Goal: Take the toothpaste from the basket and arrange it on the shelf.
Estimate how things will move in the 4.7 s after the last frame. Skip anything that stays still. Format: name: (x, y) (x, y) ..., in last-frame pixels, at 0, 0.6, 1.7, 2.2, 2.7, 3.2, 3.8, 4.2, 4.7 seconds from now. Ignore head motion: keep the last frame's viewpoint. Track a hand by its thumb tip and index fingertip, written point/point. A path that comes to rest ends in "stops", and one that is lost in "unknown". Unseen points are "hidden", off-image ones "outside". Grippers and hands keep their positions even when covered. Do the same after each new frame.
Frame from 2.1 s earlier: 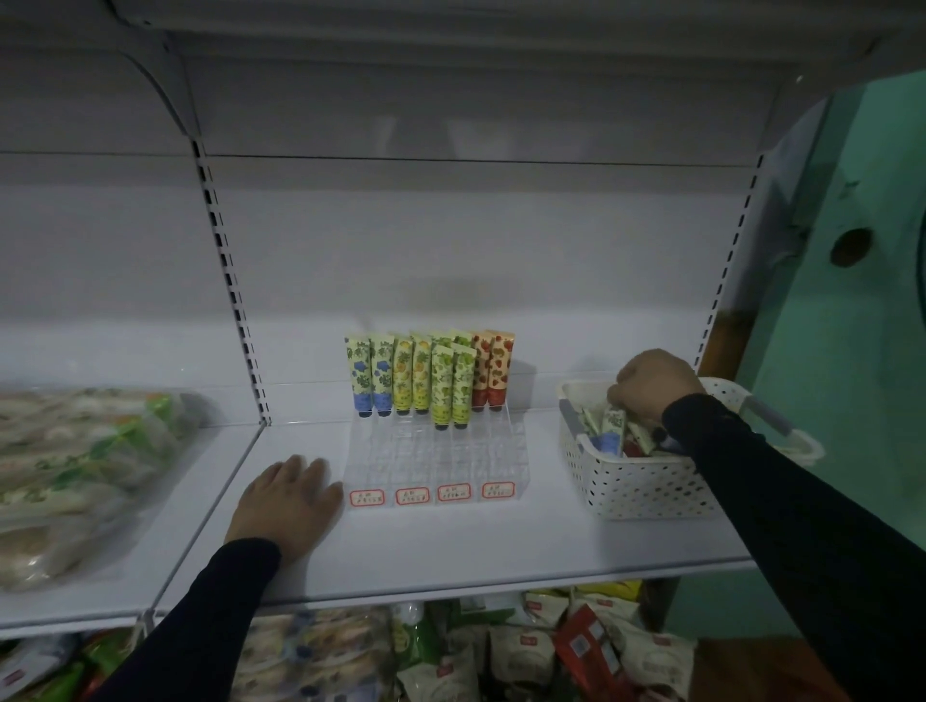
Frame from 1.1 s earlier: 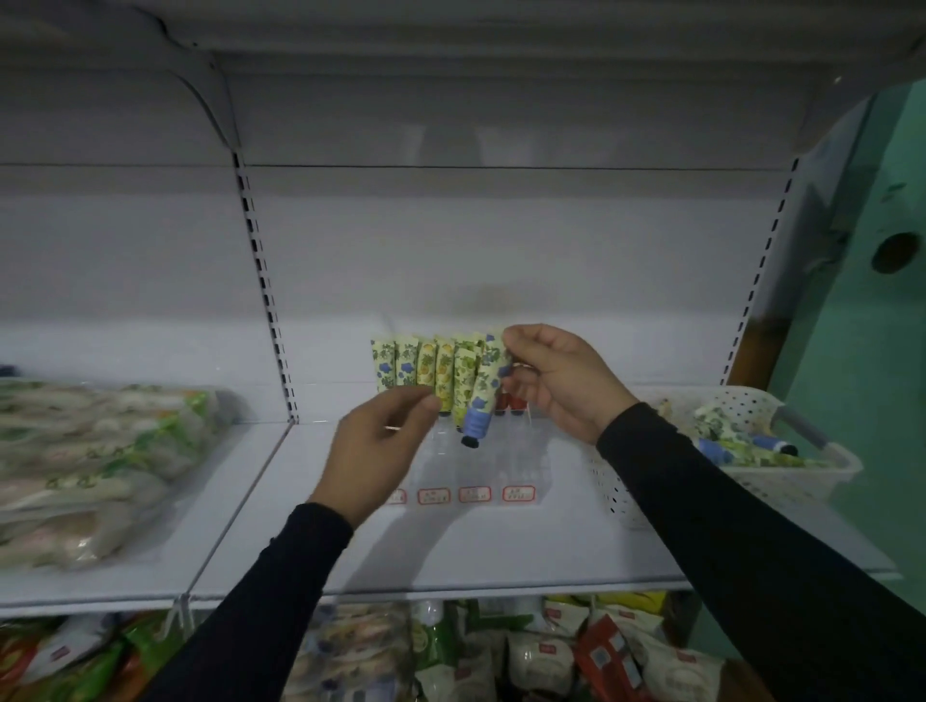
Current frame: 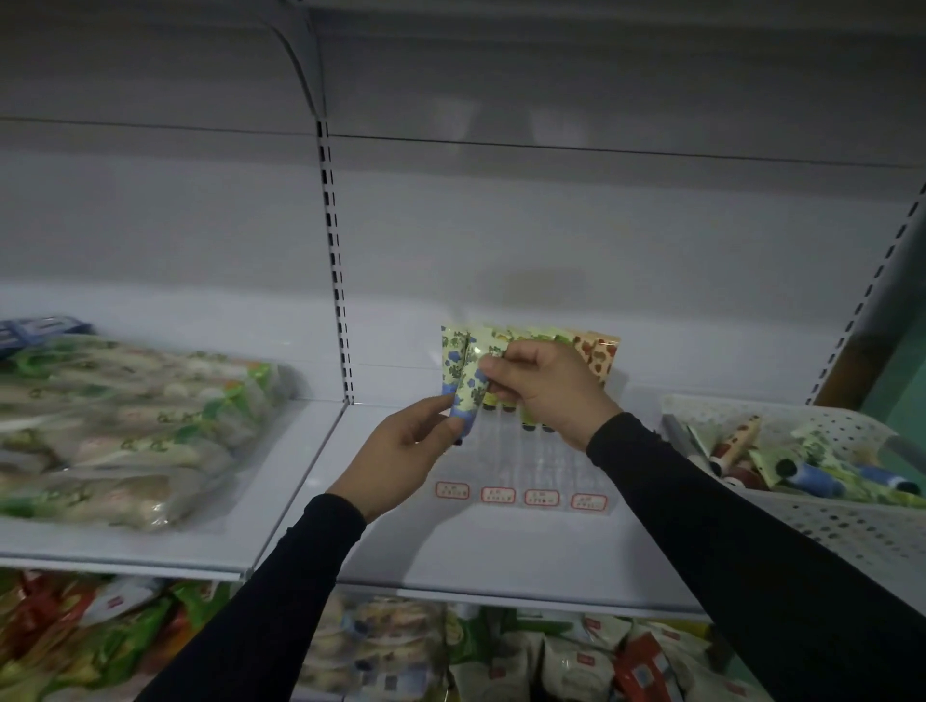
blue-flowered tube: (473, 382) (456, 373) (451, 383) (450, 383) (451, 382) (454, 375) stops
blue-flowered tube: hidden hidden hidden hidden hidden hidden (830, 482) (831, 471) (829, 436)
left hand: (456, 415)/(469, 407) (418, 476)/(402, 460) (421, 477)/(402, 456) (417, 479)/(400, 460) (416, 477)/(397, 462) (452, 422)/(443, 396) (811, 463)/(770, 438) (769, 452)/(768, 432) (792, 461)/(760, 458)
right hand: (483, 359)/(487, 379) (466, 348)/(485, 374) (455, 360)/(476, 383) (455, 362)/(476, 384) (456, 358)/(466, 377) (599, 371)/(595, 370) (823, 473)/(817, 444) (805, 480)/(838, 494) (803, 438)/(840, 460)

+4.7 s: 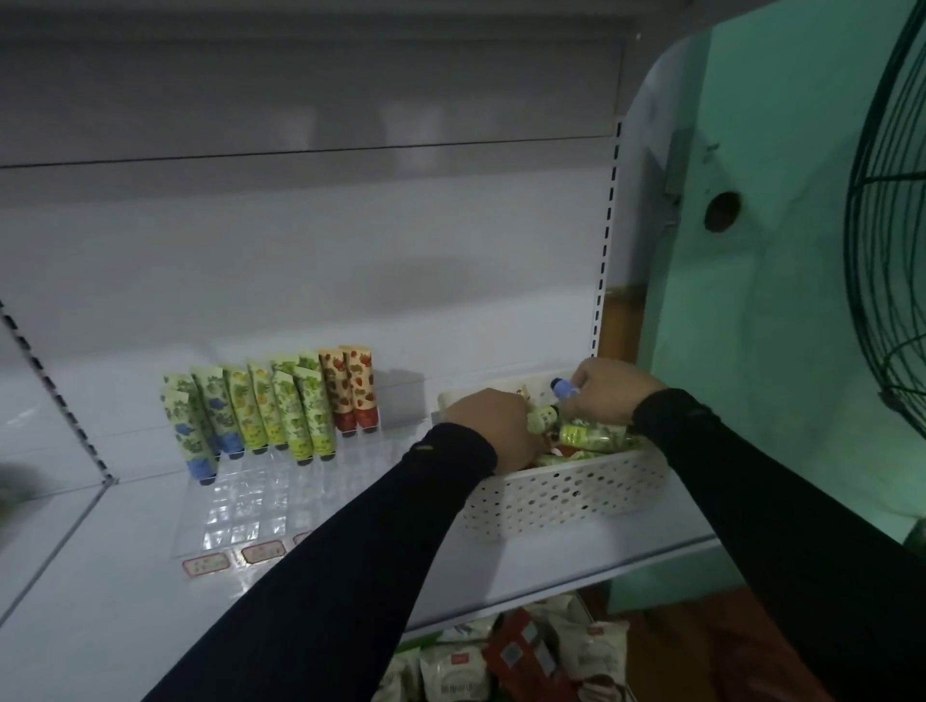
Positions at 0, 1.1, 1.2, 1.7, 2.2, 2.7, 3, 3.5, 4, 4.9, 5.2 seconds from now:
blue-flowered tube: (579, 395) (470, 388) (444, 399) (255, 470) (217, 515) (219, 442) (211, 425) (203, 432) (204, 433) (179, 442) (194, 438)
blue-flowered tube: hidden (441, 398) (400, 412) (190, 522) (158, 522) (114, 516) stops
green leaf-patterned tube: (538, 421) (412, 390) (372, 408) (172, 510) (132, 507) (88, 518) (86, 522) (90, 527) stops
left hand: (541, 430)/(519, 434) (463, 399)/(463, 400) (420, 427)/(417, 427) (231, 500)/(225, 496) (193, 503)/(196, 489) (142, 532)/(121, 526) (136, 535)/(119, 535) (135, 541)/(123, 538) (137, 542)/(129, 539) stops
right hand: (560, 402)/(590, 414) (418, 333)/(431, 380) (401, 336)/(423, 382) (282, 440)/(300, 436) (220, 514)/(243, 485) (232, 447)/(245, 451) (224, 429)/(239, 430) (216, 437)/(236, 434) (217, 440)/(236, 446) (215, 386)/(228, 424) (215, 387)/(249, 421)

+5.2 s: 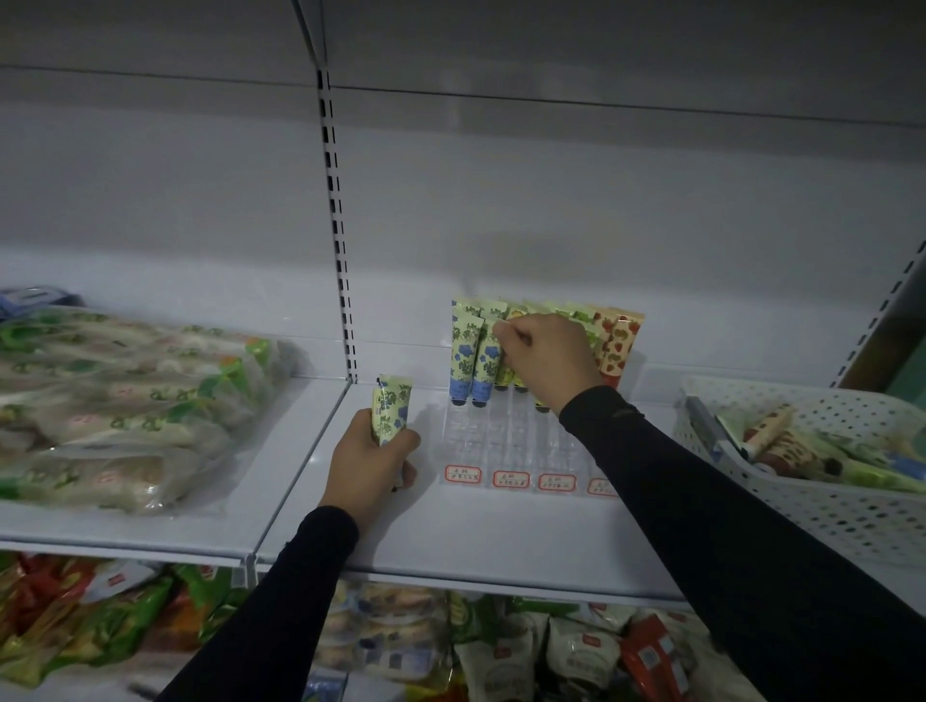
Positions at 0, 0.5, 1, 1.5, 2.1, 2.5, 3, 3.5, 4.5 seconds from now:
blue-flowered tube: (394, 414) (394, 416) (395, 416) (395, 417) (395, 416) (411, 415) (480, 413) (490, 357) (462, 375)
green leaf-patterned tube: (379, 412) (378, 413) (379, 413) (380, 413) (379, 413) (397, 423) (421, 437) (384, 431) (385, 432)
left hand: (413, 437)/(399, 431) (414, 436)/(397, 432) (413, 438)/(397, 432) (416, 437)/(400, 431) (416, 436)/(400, 430) (432, 434)/(419, 428) (444, 420)/(435, 436) (399, 418)/(394, 440) (400, 422)/(395, 443)
right hand: (501, 319)/(518, 358) (507, 336)/(518, 373) (505, 321)/(516, 358) (505, 322)/(516, 358) (504, 316)/(509, 353) (481, 364)/(479, 384) (498, 370)/(494, 381) (512, 318)/(505, 330) (479, 337)/(478, 353)

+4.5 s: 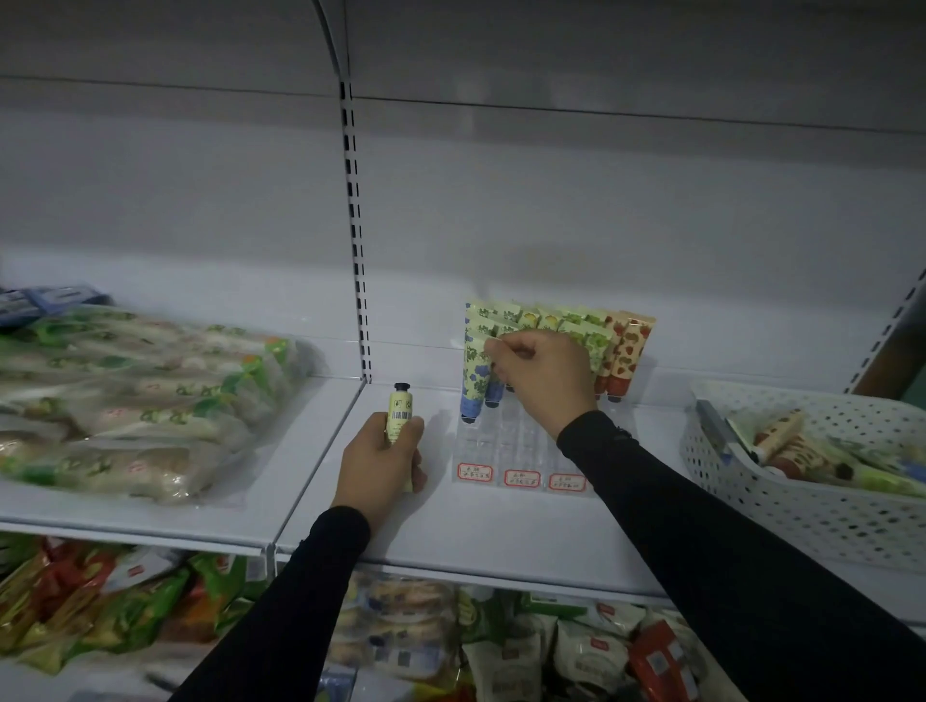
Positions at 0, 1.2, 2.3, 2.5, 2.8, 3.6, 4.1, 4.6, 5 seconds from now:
green leaf-patterned tube: (399, 430) (400, 431) (513, 382) (519, 376) (522, 377) (598, 365) (595, 373) (591, 385) (590, 386)
left hand: (414, 421)/(409, 441) (417, 421)/(412, 441) (494, 417)/(496, 416) (506, 417)/(504, 406) (522, 424)/(506, 414) (540, 445)/(522, 414) (549, 462)/(518, 432) (501, 484)/(464, 461) (496, 487)/(474, 447)
right hand: (493, 339)/(491, 355) (482, 338)/(485, 358) (538, 350)/(532, 363) (541, 336)/(536, 354) (548, 351)/(545, 368) (620, 335)/(616, 348) (608, 349)/(609, 358) (602, 360)/(605, 375) (606, 359)/(617, 382)

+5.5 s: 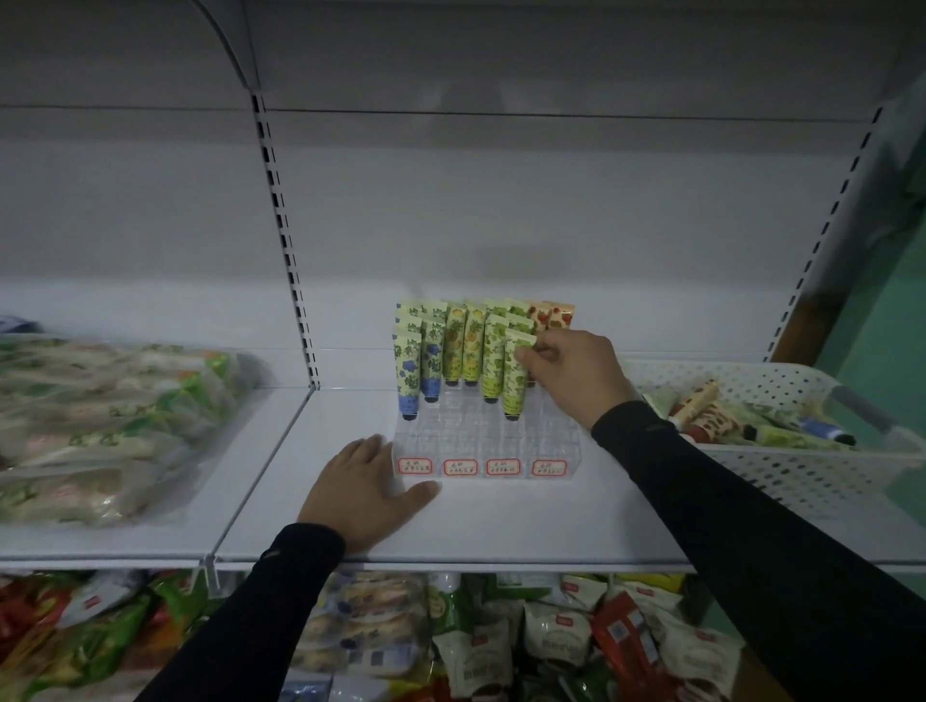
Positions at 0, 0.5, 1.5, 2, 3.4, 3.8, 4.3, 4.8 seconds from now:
green leaf-patterned tube: (515, 373) (516, 374) (522, 356) stops
orange and red patterned tube: hidden hidden hidden hidden (740, 402) (703, 348) (635, 382) (444, 433)
yellow-green patterned tube: hidden hidden hidden hidden (771, 420) (812, 374) (663, 374) (470, 416)
blue-flowered tube: hidden hidden hidden hidden hidden (818, 349) (670, 327) (479, 383)
blue-flowered tube: hidden hidden hidden hidden hidden (664, 394) (625, 434) (445, 495)
left hand: (433, 477)/(414, 445) (435, 476)/(416, 445) (403, 451)/(380, 446) (586, 405)/(566, 364) (740, 434)/(724, 397) (729, 350)/(703, 328) (677, 367)/(676, 369) (486, 405)/(481, 406)
right hand: (521, 343)/(537, 360) (522, 351)/(536, 370) (547, 337)/(547, 340) (666, 370)/(665, 342) (766, 430)/(747, 401) (783, 343)/(784, 323) (639, 326)/(650, 310) (489, 369)/(471, 359)

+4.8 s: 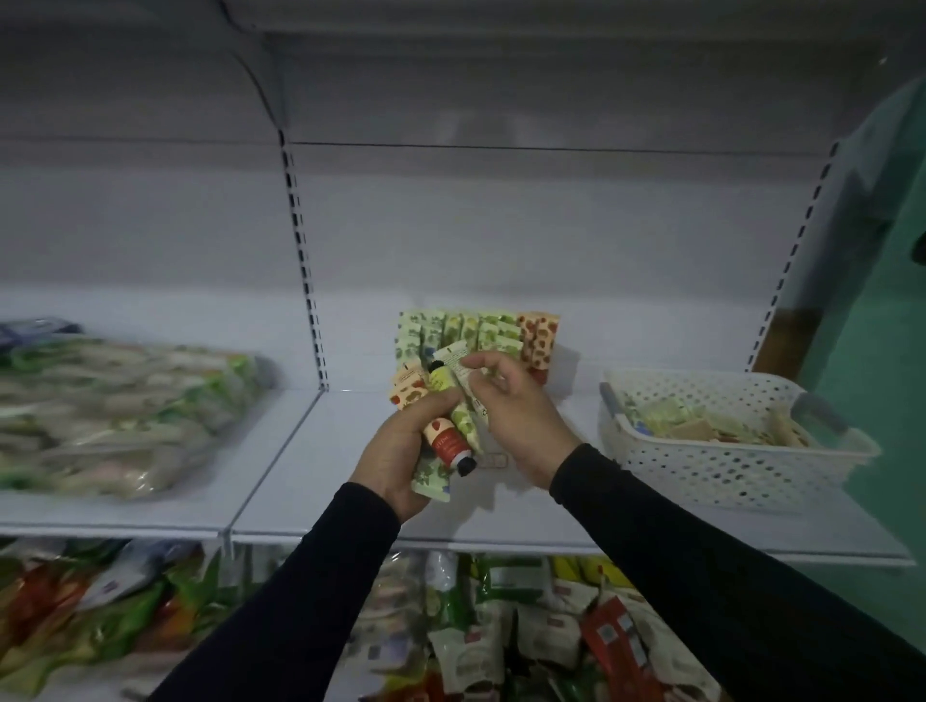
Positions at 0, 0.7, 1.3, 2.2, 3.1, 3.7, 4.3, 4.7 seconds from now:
orange and red patterned tube: (434, 421) (344, 435) (347, 436) (337, 429) stops
yellow-green patterned tube: (457, 407) (366, 427) (367, 429) (359, 424) stops
blue-flowered tube: (466, 379) (491, 399) (484, 405) (437, 372) (433, 368) stops
blue-flowered tube: (433, 475) (355, 489) (353, 490) (335, 481) stops
left hand: (470, 396)/(468, 399) (372, 417)/(367, 426) (373, 424)/(368, 429) (361, 420)/(353, 419) stops
right hand: (475, 367)/(459, 358) (479, 390)/(489, 378) (473, 397)/(482, 403) (433, 369)/(440, 371) (429, 366)/(437, 370) (423, 364)/(437, 369) (425, 365)/(440, 373) (424, 364)/(442, 375)

